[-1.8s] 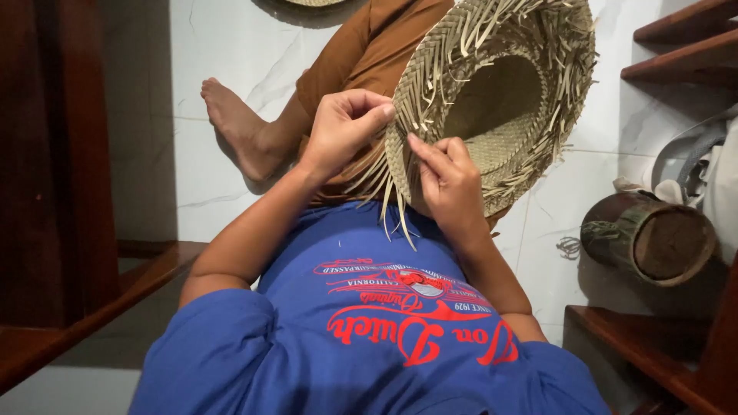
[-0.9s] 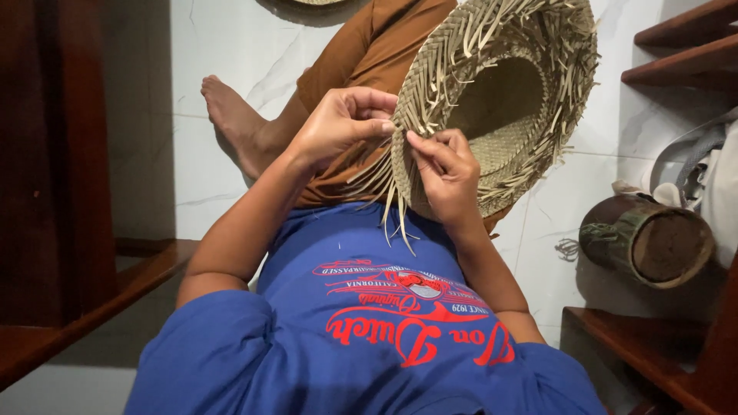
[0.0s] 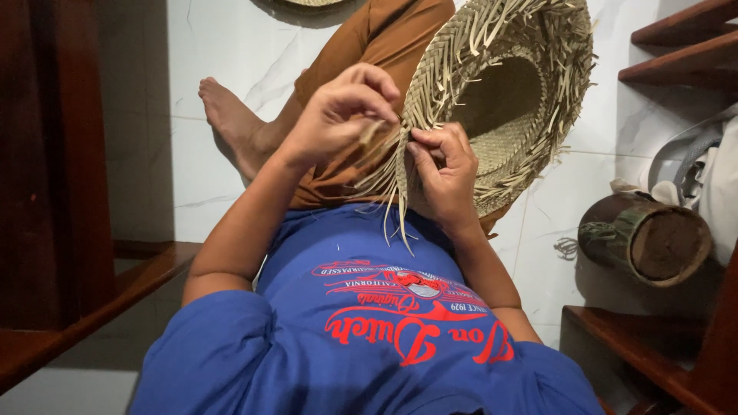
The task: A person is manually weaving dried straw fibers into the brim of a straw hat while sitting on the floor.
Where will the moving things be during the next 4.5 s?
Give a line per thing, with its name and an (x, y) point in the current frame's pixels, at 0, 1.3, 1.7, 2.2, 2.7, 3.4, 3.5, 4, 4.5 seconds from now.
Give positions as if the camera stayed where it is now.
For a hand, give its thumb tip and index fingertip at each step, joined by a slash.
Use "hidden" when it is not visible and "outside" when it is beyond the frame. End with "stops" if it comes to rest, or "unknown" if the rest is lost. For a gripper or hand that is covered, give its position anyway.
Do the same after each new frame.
left hand: (383, 123)/(388, 120) (385, 123)/(393, 113) (368, 105)/(362, 89) (385, 120)/(376, 115) (379, 118)/(371, 109) (372, 122)/(374, 108) (360, 122)/(373, 104) (365, 117)/(377, 106) (378, 115)/(383, 108)
right hand: (410, 148)/(413, 137) (407, 153)/(406, 140) (411, 159)/(399, 126) (407, 162)/(388, 130) (411, 164)/(392, 132) (412, 171)/(387, 141) (411, 172)/(391, 141) (414, 171)/(392, 140) (419, 176)/(395, 140)

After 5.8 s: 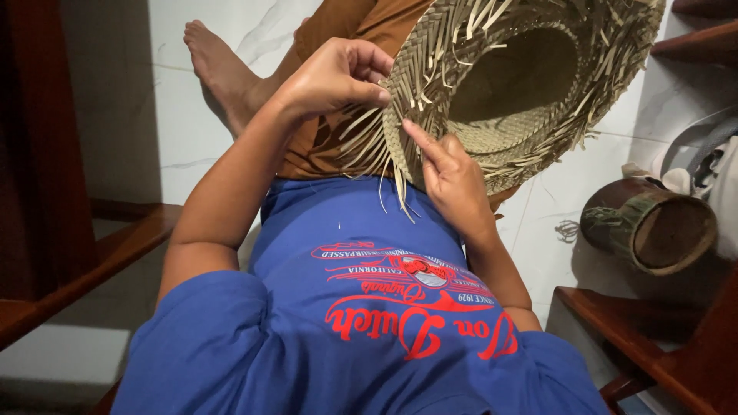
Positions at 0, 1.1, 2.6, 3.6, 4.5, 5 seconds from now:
left hand: (385, 100)/(394, 77) (387, 76)/(385, 84) (391, 79)/(396, 66) (394, 82)/(397, 68) (395, 94)/(403, 71) (391, 90)/(403, 64)
right hand: (429, 160)/(406, 126) (462, 157)/(463, 153) (430, 128)/(422, 105) (423, 125)/(417, 104) stops

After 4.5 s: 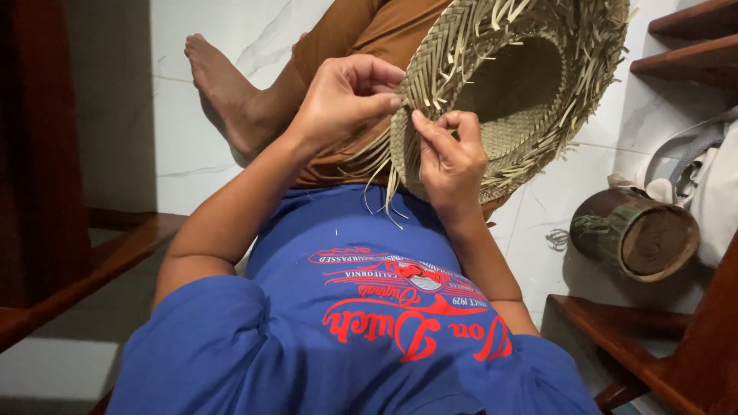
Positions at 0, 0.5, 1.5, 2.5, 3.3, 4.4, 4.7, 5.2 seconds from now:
left hand: (393, 104)/(401, 82) (389, 100)/(401, 77) (395, 91)/(405, 70) (395, 101)/(404, 95) (397, 103)/(398, 96) (403, 99)/(395, 72) (410, 107)/(399, 106) (394, 93)/(389, 82)
right hand: (424, 134)/(415, 114) (422, 130)/(413, 111) (418, 135)/(421, 123) (421, 138)/(424, 124) (420, 138)/(422, 126) (415, 150)/(410, 111) (416, 141)/(405, 101) (437, 179)/(417, 137)

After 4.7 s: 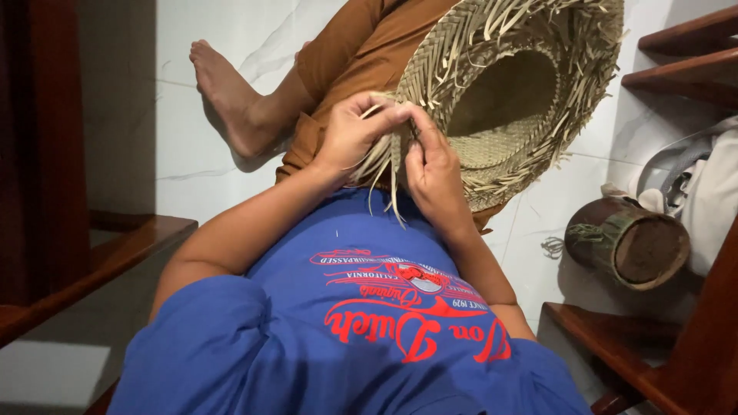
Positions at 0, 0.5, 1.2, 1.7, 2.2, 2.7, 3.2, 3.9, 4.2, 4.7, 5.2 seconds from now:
left hand: (411, 111)/(400, 109) (394, 96)/(390, 86) (394, 92)/(394, 98) (391, 93)/(395, 93) (396, 105)/(399, 90) (395, 116)/(405, 97) (374, 99)/(395, 95) (388, 112)/(390, 113) (395, 111)/(394, 104) (405, 120)/(395, 112) (408, 111)/(404, 105)
right hand: (416, 145)/(406, 105) (436, 182)/(417, 140) (438, 152)/(437, 132) (417, 152)/(407, 125) (422, 142)/(414, 120) (417, 140)/(411, 122) (414, 134)/(415, 123) (414, 138)/(414, 127) (414, 136)/(414, 128) (415, 132)/(413, 125) (413, 135)/(412, 121)

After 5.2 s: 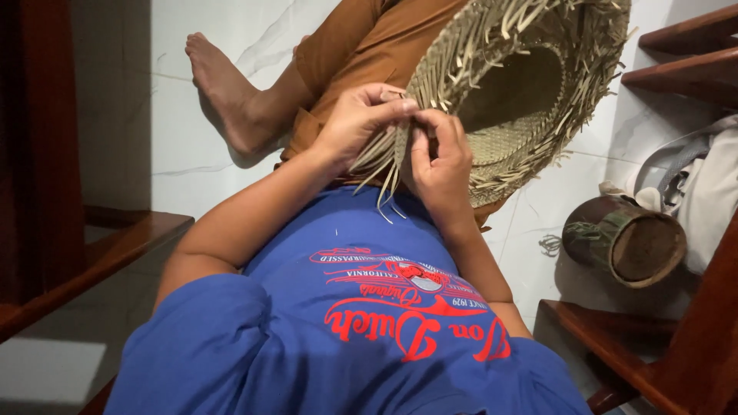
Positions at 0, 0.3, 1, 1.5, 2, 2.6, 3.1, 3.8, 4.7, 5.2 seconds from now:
left hand: (412, 108)/(408, 102) (401, 99)/(403, 91) (399, 86)/(394, 87) (394, 85)/(398, 84) (400, 100)/(405, 86) (393, 103)/(397, 91) (394, 104)/(396, 92) (392, 105)/(397, 93) (376, 100)/(392, 95) (384, 117)/(390, 109)
right hand: (417, 132)/(416, 118) (426, 146)/(413, 107) (446, 153)/(445, 133) (427, 144)/(416, 117) (423, 139)/(418, 117) (422, 146)/(415, 122) (422, 146)/(413, 121) (419, 142)/(411, 119) (412, 133)/(417, 129) (417, 135)/(421, 131)

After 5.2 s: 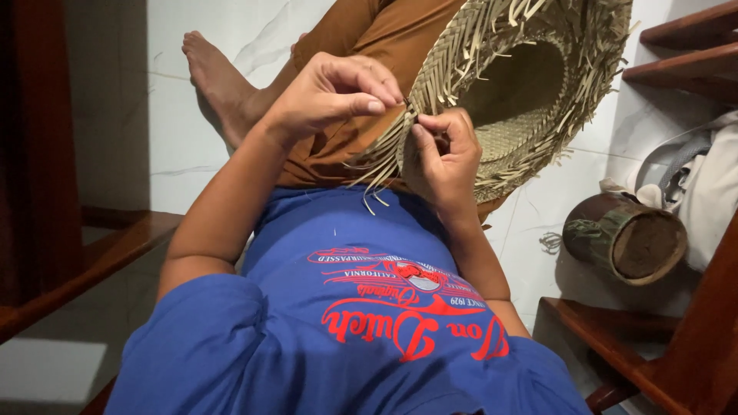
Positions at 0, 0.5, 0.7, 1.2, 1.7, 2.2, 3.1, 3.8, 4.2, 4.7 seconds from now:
left hand: (380, 112)/(386, 104) (397, 115)/(397, 106) (398, 111)/(398, 103) (392, 110)/(394, 100) (409, 99)/(403, 90) (396, 92)/(400, 80) (396, 94)/(400, 87) (391, 105)/(400, 88) (395, 116)/(407, 94) (380, 113)/(404, 108)
right hand: (415, 131)/(419, 127) (411, 133)/(416, 128) (413, 133)/(418, 129) (412, 134)/(417, 130) (411, 130)/(408, 108) (438, 162)/(423, 128) (424, 143)/(412, 119) (422, 142)/(409, 115) (413, 132)/(415, 124) (412, 129)/(420, 125)

